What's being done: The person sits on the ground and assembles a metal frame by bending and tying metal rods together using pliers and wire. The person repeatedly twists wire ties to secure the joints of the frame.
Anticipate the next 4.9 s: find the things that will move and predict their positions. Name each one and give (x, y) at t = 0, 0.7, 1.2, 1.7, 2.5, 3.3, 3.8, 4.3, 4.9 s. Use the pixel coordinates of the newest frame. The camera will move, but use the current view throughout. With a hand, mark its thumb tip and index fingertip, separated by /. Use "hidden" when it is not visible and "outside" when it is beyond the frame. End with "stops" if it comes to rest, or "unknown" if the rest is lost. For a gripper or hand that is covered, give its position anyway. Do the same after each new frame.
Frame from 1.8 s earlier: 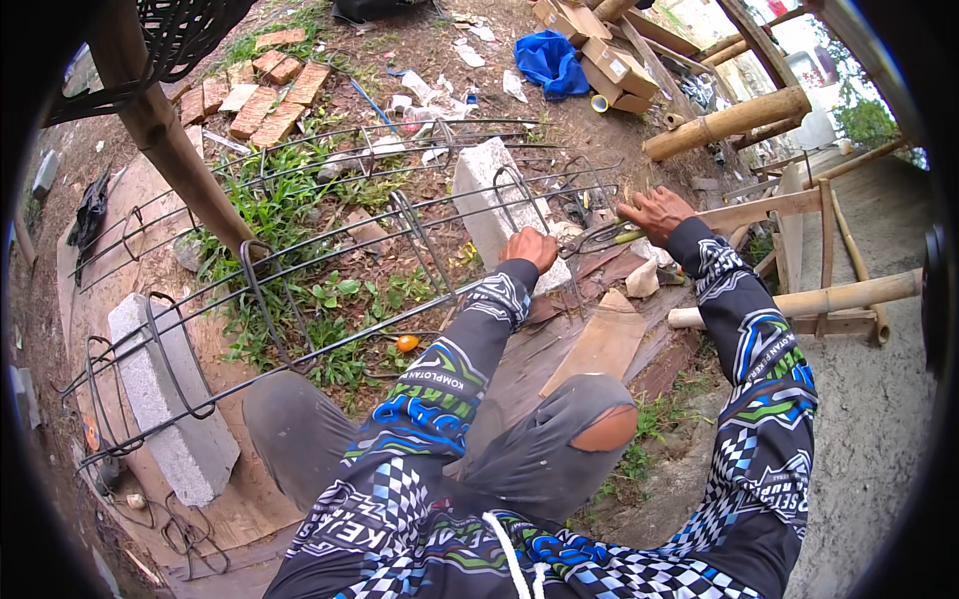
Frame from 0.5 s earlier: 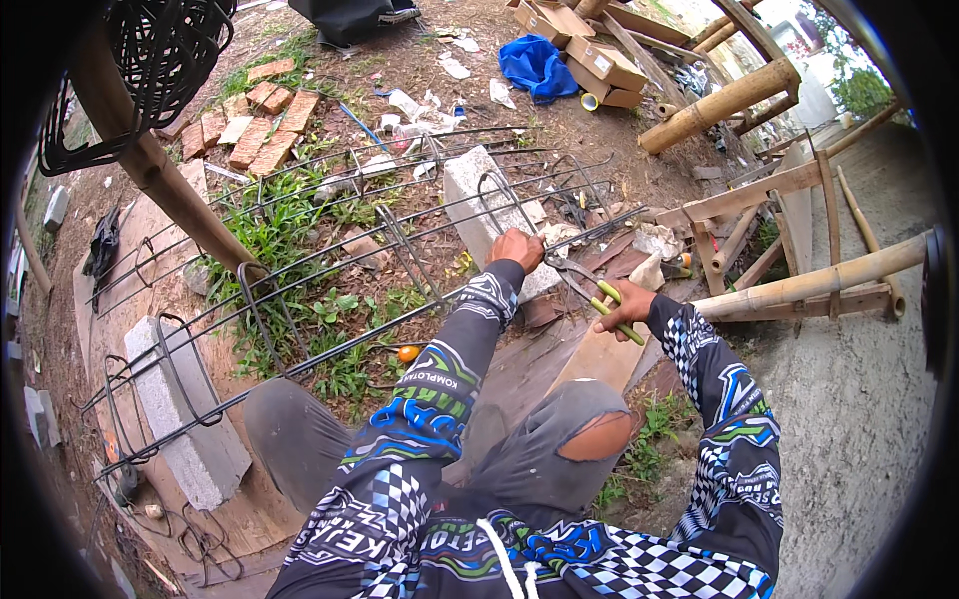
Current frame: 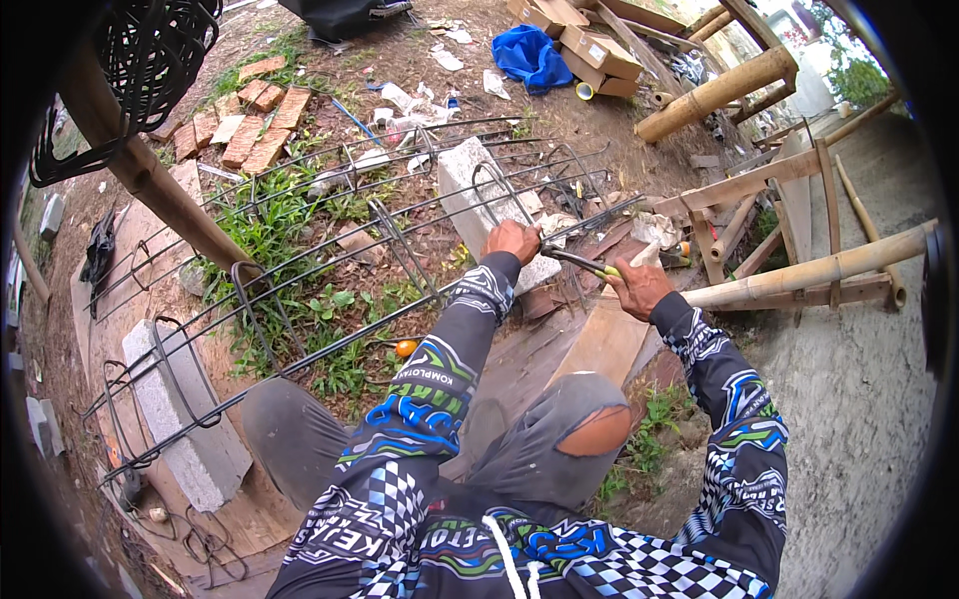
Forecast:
green-handled pliers: (586, 265) (591, 285) (582, 285) (553, 347) hidden hidden hidden hidden hidden
thin tie wire: hidden hidden hidden hidden (466, 265) (369, 417) (323, 420) (324, 393) (320, 363)
left hand: (535, 225)/(520, 243) (535, 225)/(522, 243) (534, 222)/(520, 240) (528, 320)/(538, 321) (482, 265)/(489, 240) (340, 429)/(337, 418) (250, 383)/(247, 369) (279, 367)/(269, 345) (280, 326)/(266, 325)
right hand: (610, 282)/(622, 275) (597, 289)/(604, 306) (586, 297)/(587, 300) (565, 375)/(533, 372) (505, 290)/(491, 298) (416, 412)/(407, 413) (335, 422)/(337, 427) (329, 400)/(334, 402) (319, 371)/(318, 374)

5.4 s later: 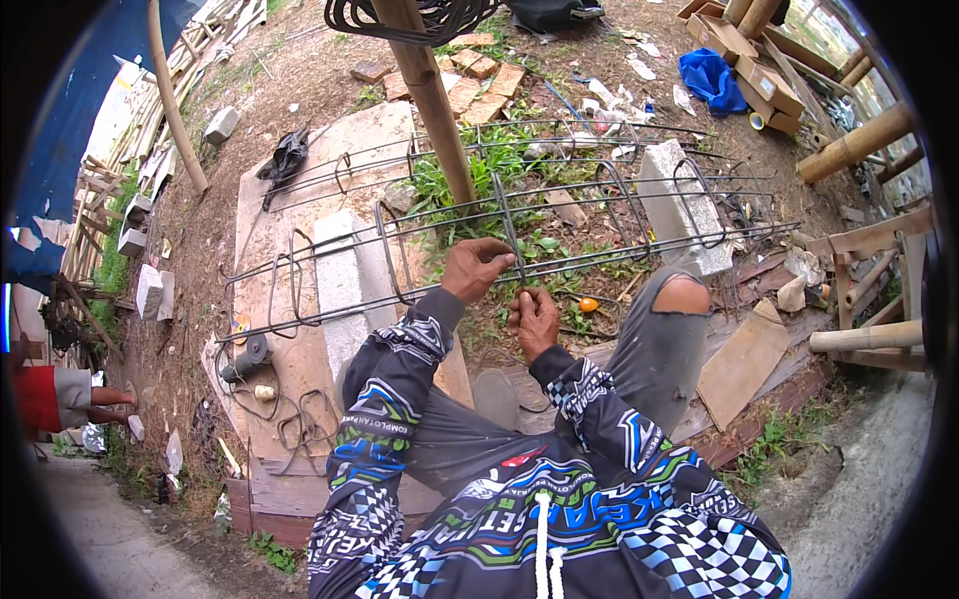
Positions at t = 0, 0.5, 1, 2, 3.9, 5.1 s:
thin tie wire: (520, 280) (521, 278) (523, 280) (547, 246) (533, 285) (536, 262)
left hand: (511, 259)/(508, 254) (523, 255)/(507, 276) (532, 257)/(513, 275) (544, 257)/(533, 264) (532, 260)/(518, 271) (536, 254)/(527, 262)
right hand: (523, 293)/(516, 293) (520, 292)/(514, 290) (525, 293)/(517, 293) (555, 257)/(566, 253) (542, 290)/(535, 309) (646, 319)/(649, 306)

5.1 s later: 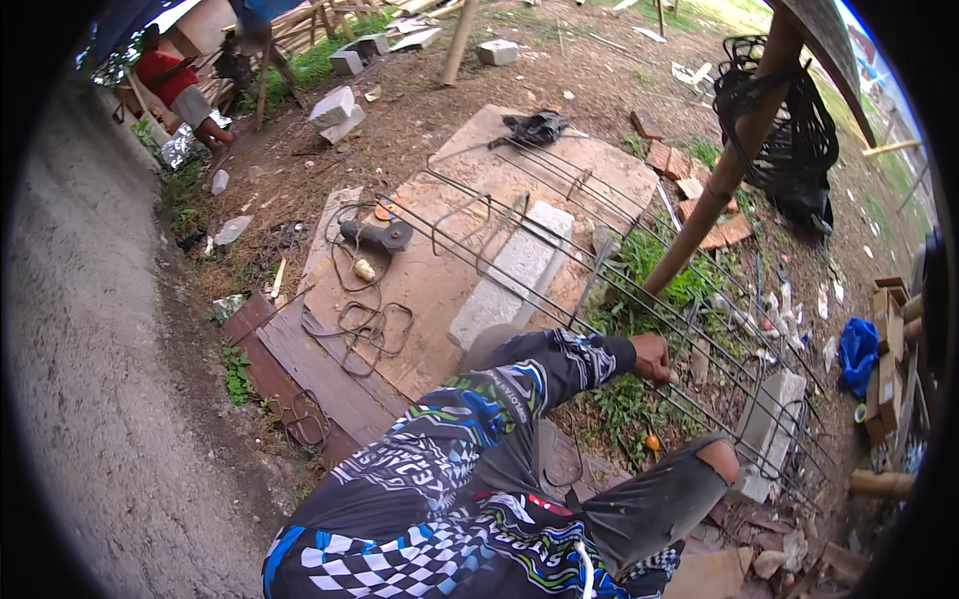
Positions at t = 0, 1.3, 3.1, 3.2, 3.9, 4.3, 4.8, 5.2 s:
green-handled pliers: hidden (671, 454) (685, 440) (683, 439) (693, 403) (668, 436) (676, 428) (688, 422)
thin tie wire: (664, 383) (679, 404) (674, 396) stops
right hand: (677, 486)/(686, 480) (665, 477)/(674, 440) (676, 487)/(687, 482) (672, 495)/(684, 486) (708, 444)/(726, 401) (672, 453)/(659, 471) (674, 457)/(694, 461) (702, 466)/(715, 443)

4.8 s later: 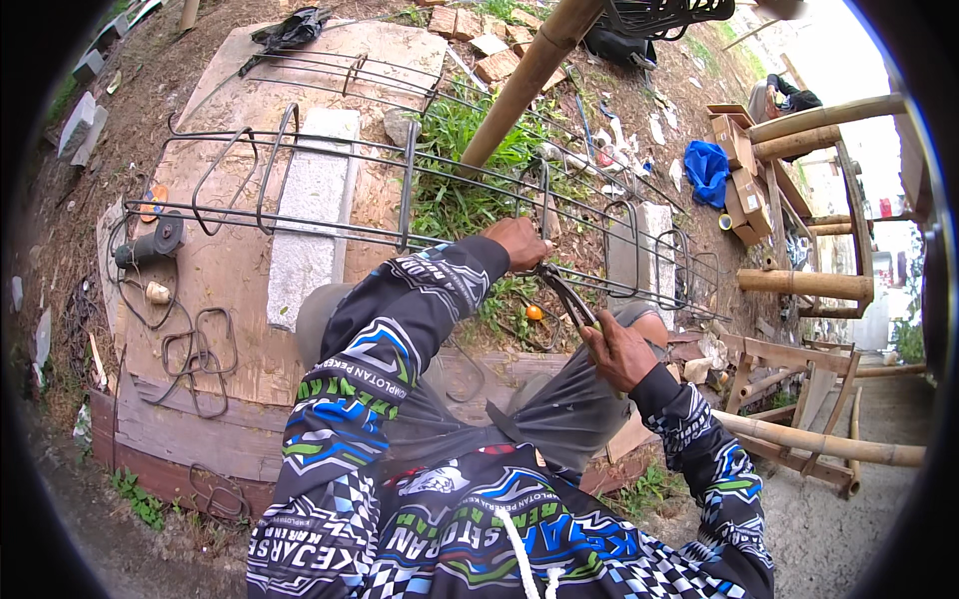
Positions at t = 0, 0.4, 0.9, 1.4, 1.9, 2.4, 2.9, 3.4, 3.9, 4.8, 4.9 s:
green-handled pliers: (574, 307) (587, 298) (579, 320) (590, 322) (555, 339) (679, 354) (611, 405) (611, 405) (611, 405) hidden hidden
thin tie wire: hidden hidden hidden hidden hidden hidden hidden (638, 344) (656, 355) (632, 267) (594, 258)
left hand: (554, 248)/(525, 260) (549, 242)/(521, 257) (540, 253)/(534, 256) (549, 246)/(539, 254) (547, 248)/(520, 259) (519, 235)/(496, 246) (505, 229)/(483, 246) (500, 233)/(477, 247) (511, 235)/(486, 248) (634, 234)/(637, 274) (606, 208)/(626, 245)
right hand: (582, 333)/(601, 327) (616, 333)/(620, 305) (584, 359)/(592, 370) (602, 354)/(612, 322) (563, 372)/(534, 351) (635, 413)/(651, 338) (605, 360)/(615, 355) (625, 357)/(629, 349) (642, 365)/(641, 361) (657, 269)/(645, 271) (594, 285)/(589, 281)

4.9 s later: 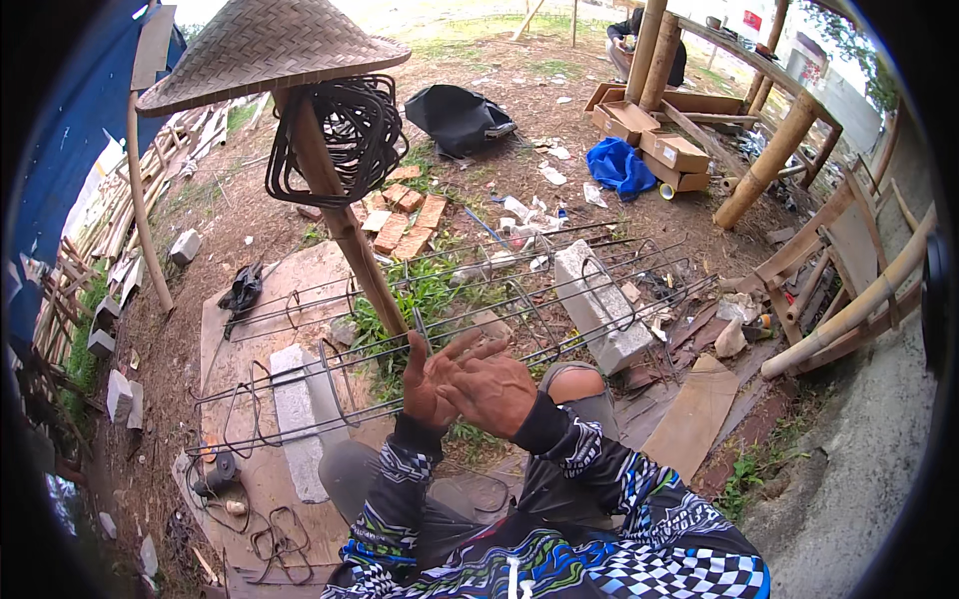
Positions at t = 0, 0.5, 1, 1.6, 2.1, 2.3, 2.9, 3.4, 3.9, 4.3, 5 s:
thin tie wire: (444, 368) (357, 404) (397, 353) (395, 355) (305, 384) (279, 436) (228, 504) (106, 460) (147, 427) (133, 470) (213, 382)
left hand: (417, 334)/(482, 335) (296, 319)/(308, 330) (468, 394)/(463, 361) (391, 349)/(402, 339) (199, 369)/(210, 357) (153, 412)/(155, 399) (109, 458)/(106, 445) (108, 468)/(105, 457) (130, 448)/(132, 431) (134, 474)/(129, 471) (207, 402)/(219, 389)
right hand: (448, 389)/(457, 385) (438, 489)/(449, 481) (388, 346)/(385, 332) (398, 365)/(400, 368) (417, 381)/(408, 393) (425, 437)/(428, 449) (437, 527)/(453, 545) (412, 514)/(394, 512) (434, 481)/(430, 483) (469, 517)/(497, 511) (410, 434)/(384, 400)

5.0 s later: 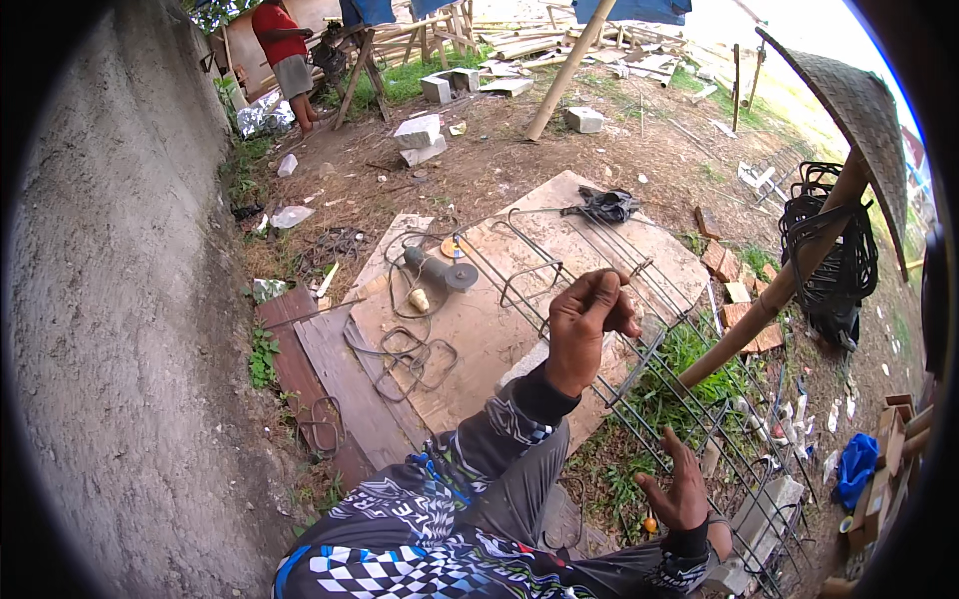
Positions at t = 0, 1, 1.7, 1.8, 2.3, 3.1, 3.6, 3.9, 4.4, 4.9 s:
thin tie wire: (632, 276) (662, 396) (676, 435) (669, 432) (639, 423) (589, 439) (571, 429) (560, 431) (600, 442) (594, 455)
left hand: (610, 278)/(624, 282) (676, 371)/(673, 373) (693, 445)/(670, 435) (683, 440)/(662, 429) (667, 414)/(643, 411) (641, 363)/(628, 367) (620, 402)/(616, 380) (618, 399)/(615, 382) (628, 401)/(613, 400) (593, 354)/(585, 350)
right hand: (649, 470)/(670, 433) (652, 420)/(638, 421) (664, 445)/(658, 449) (654, 439)/(646, 442) (634, 429)/(623, 429) (591, 453)/(590, 455) (564, 437)/(562, 439) (561, 435)/(564, 441) (601, 442)/(598, 454) (599, 458)/(595, 463)

